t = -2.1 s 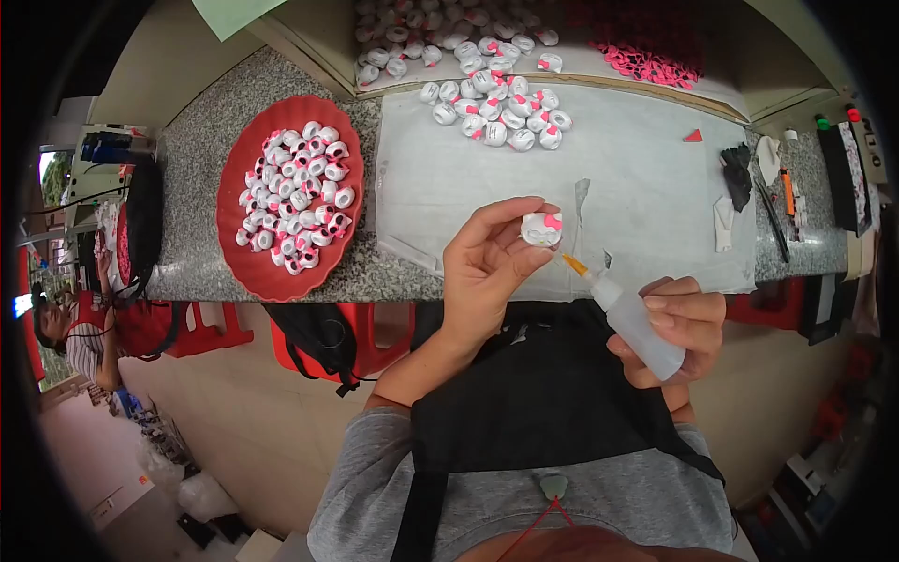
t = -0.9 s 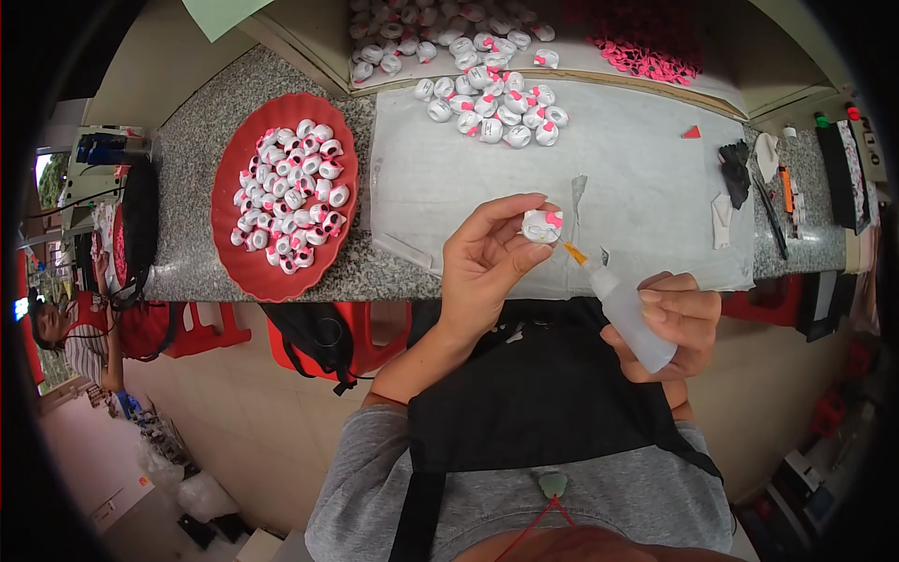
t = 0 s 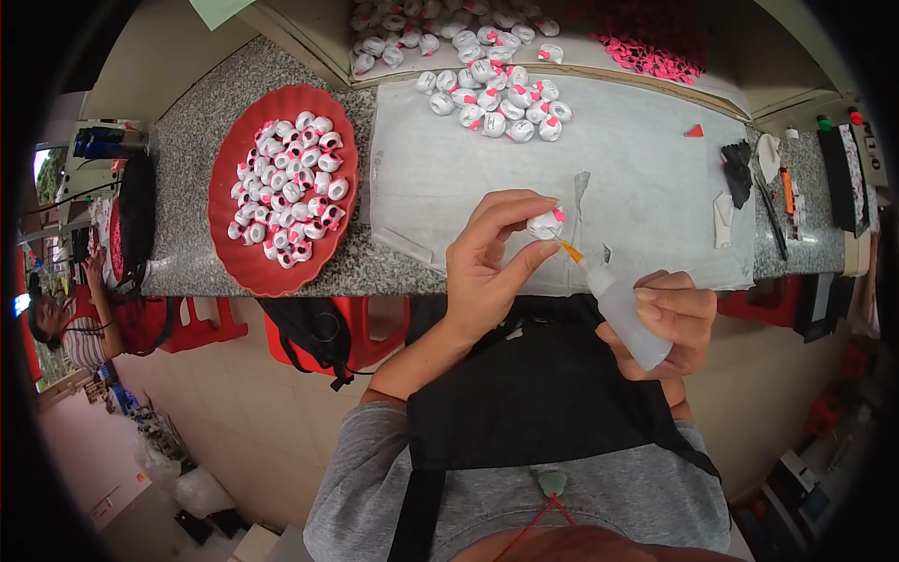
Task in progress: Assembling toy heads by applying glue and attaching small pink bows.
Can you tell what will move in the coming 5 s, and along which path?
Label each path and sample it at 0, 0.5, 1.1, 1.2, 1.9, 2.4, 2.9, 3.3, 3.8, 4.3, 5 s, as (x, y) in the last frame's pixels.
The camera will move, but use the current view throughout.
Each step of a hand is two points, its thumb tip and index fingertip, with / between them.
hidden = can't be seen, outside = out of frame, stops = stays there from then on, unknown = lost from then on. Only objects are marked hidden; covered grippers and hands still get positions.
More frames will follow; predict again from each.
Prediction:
glue bottle with orange nozzle: (628, 318) (622, 321) (673, 144) (671, 94) (595, 21) (661, 170) (642, 219) (641, 243) (635, 241) (614, 255) (621, 257)
white toy head with pink bow: (546, 223) (544, 224) (477, 192) (486, 194) (498, 200) (539, 208) (563, 222) (562, 224) (570, 232) (571, 244) (578, 256)
tiny pink toy sunglasses: hidden hidden hidden hidden hidden (622, 158) (585, 217) (578, 248) (574, 242) (572, 256) (577, 267)
left hand: (551, 249)/(545, 204) (549, 249)/(547, 207) (491, 214)/(469, 169) (497, 219)/(479, 176) (510, 223)/(492, 177) (545, 230)/(532, 184) (567, 245)/(557, 194) (560, 243)/(558, 201) (566, 250)/(570, 213) (561, 263)/(568, 231) (567, 269)/(574, 240)
right hand: (585, 332)/(644, 313) (583, 334)/(635, 317) (662, 154)/(674, 134) (652, 100)/(656, 86) (593, 35)/(598, 15) (630, 163)/(619, 150) (603, 221)/(609, 213) (596, 253)/(604, 244) (590, 247)/(599, 239) (572, 273)/(577, 221) (575, 275)/(582, 240)

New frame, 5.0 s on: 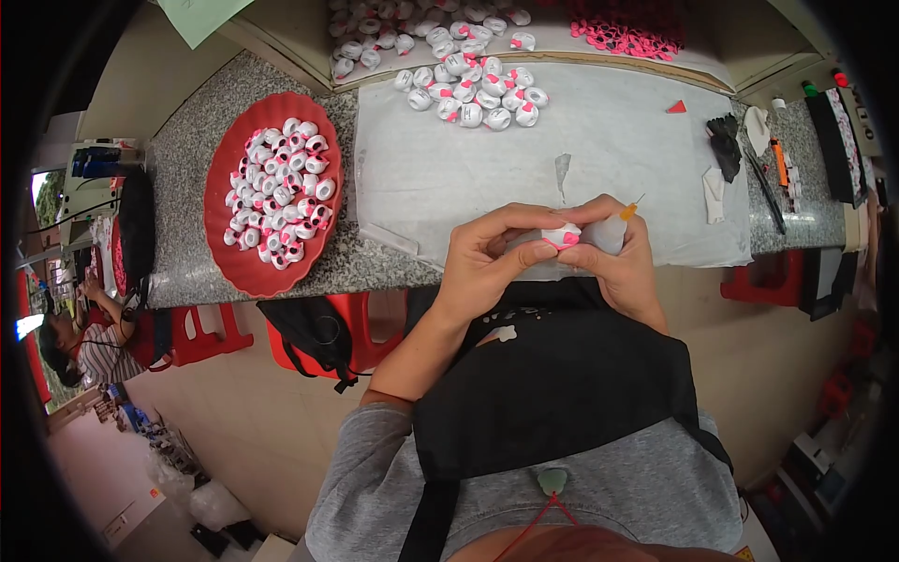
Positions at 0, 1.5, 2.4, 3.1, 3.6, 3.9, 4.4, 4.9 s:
glue bottle with orange nozzle: (605, 235) (609, 230) (604, 230) (602, 243) (600, 235) (603, 230) (579, 227) (608, 217)
white toy head with pink bow: (560, 236) (561, 220) (556, 218) (552, 231) (548, 225) (554, 223) (444, 180) hidden
white toy head with pink bow: (471, 115) (471, 115) (471, 115) (471, 115) (471, 115) (471, 115) (471, 115) (490, 141)
tiny pink toy sunglasses: (560, 247) (562, 232) (557, 230) (554, 243) hidden hidden hidden hidden
left hand: (550, 250)/(555, 220) (549, 238)/(554, 203) (546, 236)/(550, 204) (544, 245)/(545, 215) (541, 240)/(542, 210) (544, 239)/(546, 210) (444, 199)/(434, 174) (469, 133)/(472, 106)
right hand: (559, 256)/(565, 221) (572, 233)/(563, 202) (567, 232)/(558, 201) (560, 245)/(556, 213) (555, 240)/(554, 211) (559, 240)/(559, 209) (539, 238)/(541, 180) (597, 240)/(597, 194)

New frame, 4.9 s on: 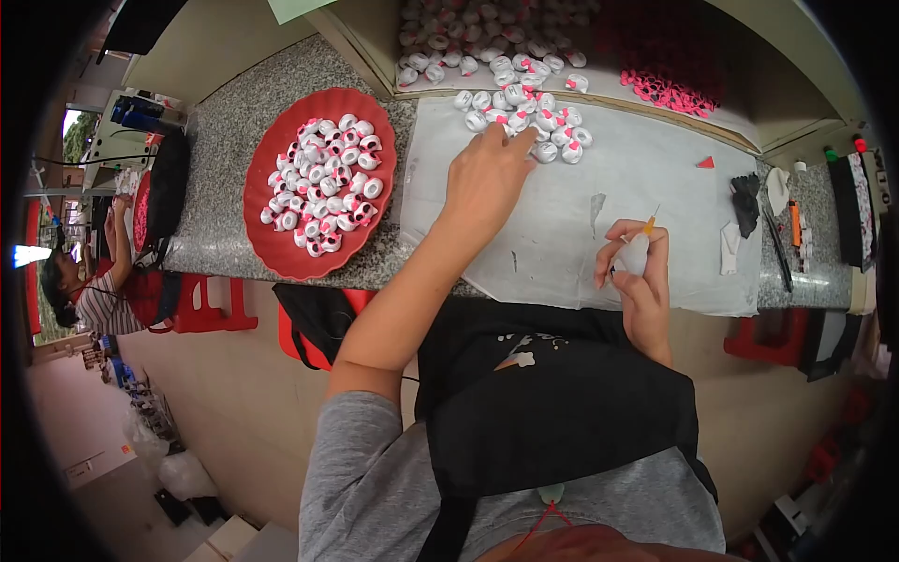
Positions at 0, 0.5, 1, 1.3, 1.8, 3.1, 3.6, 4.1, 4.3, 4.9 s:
glue bottle with orange nozzle: (634, 254) (675, 259) (650, 323) (638, 321) (634, 322) (633, 320) (651, 299) (645, 80) (642, 98) (652, 117)
white toy head with pink bow: (538, 168) (559, 208) (562, 227) (561, 228) (562, 231) (569, 239) (543, 220) (492, 197) (477, 198) (497, 200)
left hand: (518, 160)/(526, 135) (558, 222)/(554, 192) (563, 249)/(552, 203) (563, 251)/(552, 205) (563, 252)/(551, 206) (571, 263)/(566, 221) (545, 242)/(537, 199) (498, 220)/(480, 177) (487, 218)/(469, 179) (502, 219)/(487, 181)
right hand: (621, 274)/(626, 232) (660, 274)/(675, 246) (619, 328)/(668, 311) (603, 326)/(651, 313) (601, 328)/(648, 313) (600, 326)/(645, 309) (623, 299)/(662, 283) (639, 88)/(643, 72) (636, 97)/(637, 85) (646, 114)/(645, 102)

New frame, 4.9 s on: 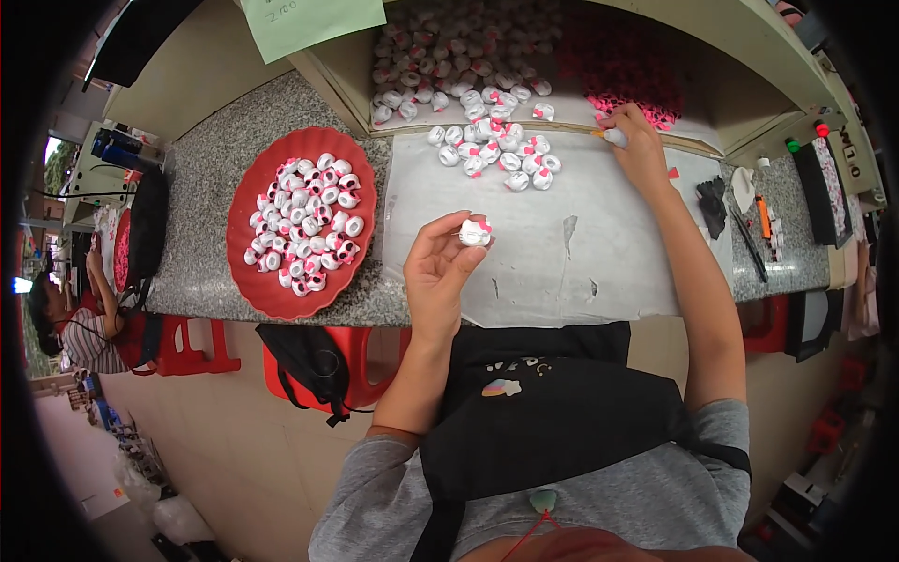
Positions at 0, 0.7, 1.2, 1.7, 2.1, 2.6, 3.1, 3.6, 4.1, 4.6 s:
glue bottle with orange nozzle: (615, 136) (598, 262) (596, 266) (591, 279) (593, 280) (597, 279) (592, 275) (594, 277) (601, 260) (598, 271)
white toy head with pink bow: (475, 232) (529, 254) (539, 257) (546, 272) (548, 273) (551, 267) (552, 265) (549, 273) hidden hidden
left hand: (481, 250)/(464, 214) (528, 271)/(525, 242) (537, 279)/(530, 246) (536, 288)/(541, 258) (539, 286)/(542, 258) (540, 282)/(543, 252) (543, 277)/(546, 254) (542, 289)/(545, 259) (367, 207)/(344, 185) (482, 177)/(468, 172)
right hand: (610, 134)/(608, 122) (557, 272)/(564, 266) (556, 271)/(563, 262) (549, 291)/(549, 254) (551, 288)/(554, 262) (554, 282)/(554, 250) (553, 284)/(551, 255) (557, 280)/(560, 257) (576, 272)/(584, 224) (596, 286)/(587, 248)

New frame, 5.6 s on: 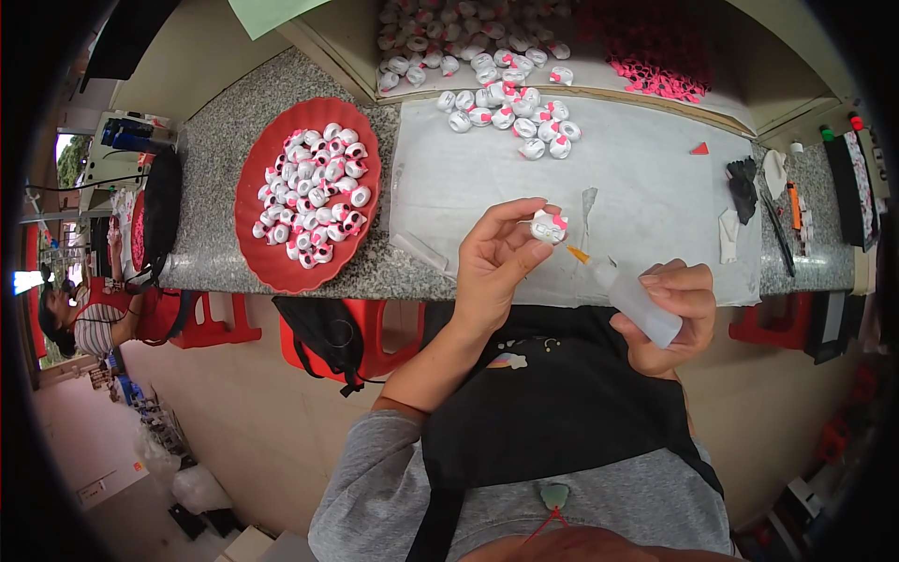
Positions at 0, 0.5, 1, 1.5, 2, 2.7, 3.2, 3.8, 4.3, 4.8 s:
glue bottle with orange nozzle: (639, 305) (631, 310) (634, 307) (632, 306) (623, 303) (671, 213) (644, 104) (631, 240) (633, 254) (623, 265)
white toy head with pink bow: (548, 226) (550, 229) (551, 231) (552, 233) (554, 235) (491, 202) (491, 213) (561, 235) (567, 236) (562, 244)
tiny pink toy sunglasses: hidden hidden hidden hidden hidden hidden hidden (579, 226) (572, 255) (562, 254)
right hand: (599, 317)/(655, 296) (595, 324)/(646, 302) (597, 317)/(650, 299) (594, 321)/(644, 300) (590, 318)/(637, 295) (653, 218)/(674, 191) (637, 104)/(640, 91) (593, 227)/(597, 222) (591, 260)/(599, 254) (579, 267)/(590, 243)

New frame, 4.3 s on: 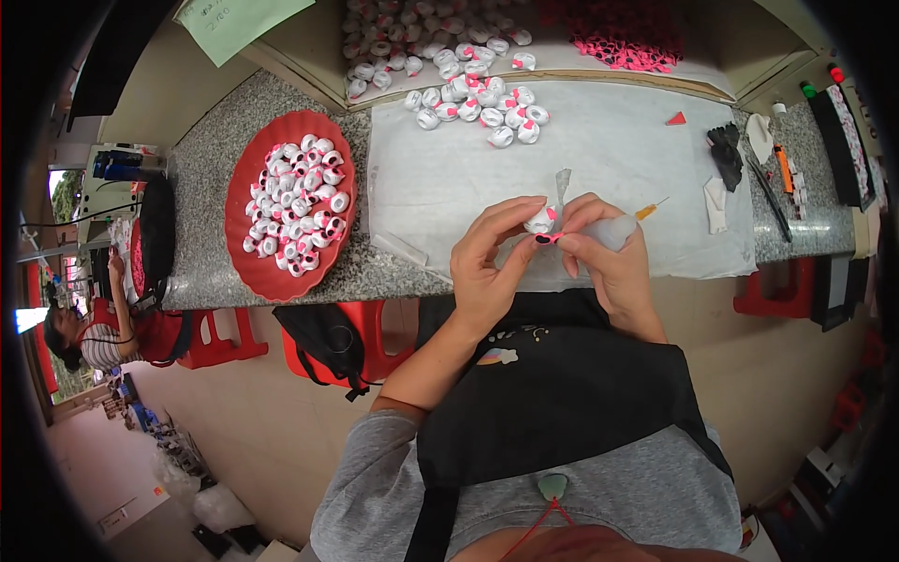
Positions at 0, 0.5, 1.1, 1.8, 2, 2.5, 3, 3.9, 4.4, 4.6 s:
glue bottle with orange nozzle: (611, 232) (602, 244) (604, 252) (610, 246) (643, 210) (724, 224) (603, 237) (605, 226) (628, 222) (644, 217)
white toy head with pink bow: (541, 219) (536, 227) (552, 244) (536, 228) (531, 209) (539, 214) (535, 226) (355, 186) hidden hidden
tiny pink toy sunglasses: (548, 239) (538, 238) (553, 255) (544, 238) (539, 218) (547, 224) (542, 236) hidden hidden hidden
small white wiping cloth: (715, 202) (715, 202) (715, 202) (715, 202) (715, 202) (702, 208) (556, 233) (570, 183) (579, 187) (579, 187)
left hand: (539, 240)/(535, 204) (535, 245)/(528, 209) (536, 259)/(545, 230) (529, 241)/(530, 210) (520, 220)/(523, 191) (531, 225)/(532, 195) (529, 240)/(527, 209) (374, 195)/(362, 174) (498, 152)/(502, 131) (505, 174)/(505, 152)
right hand: (568, 241)/(576, 235) (556, 250)/(565, 224) (553, 262)/(557, 231) (572, 244)/(569, 210) (616, 199)/(621, 178) (702, 211)/(708, 202) (557, 234)/(567, 217) (570, 238)/(578, 173) (619, 238)/(619, 188) (637, 228)/(644, 184)

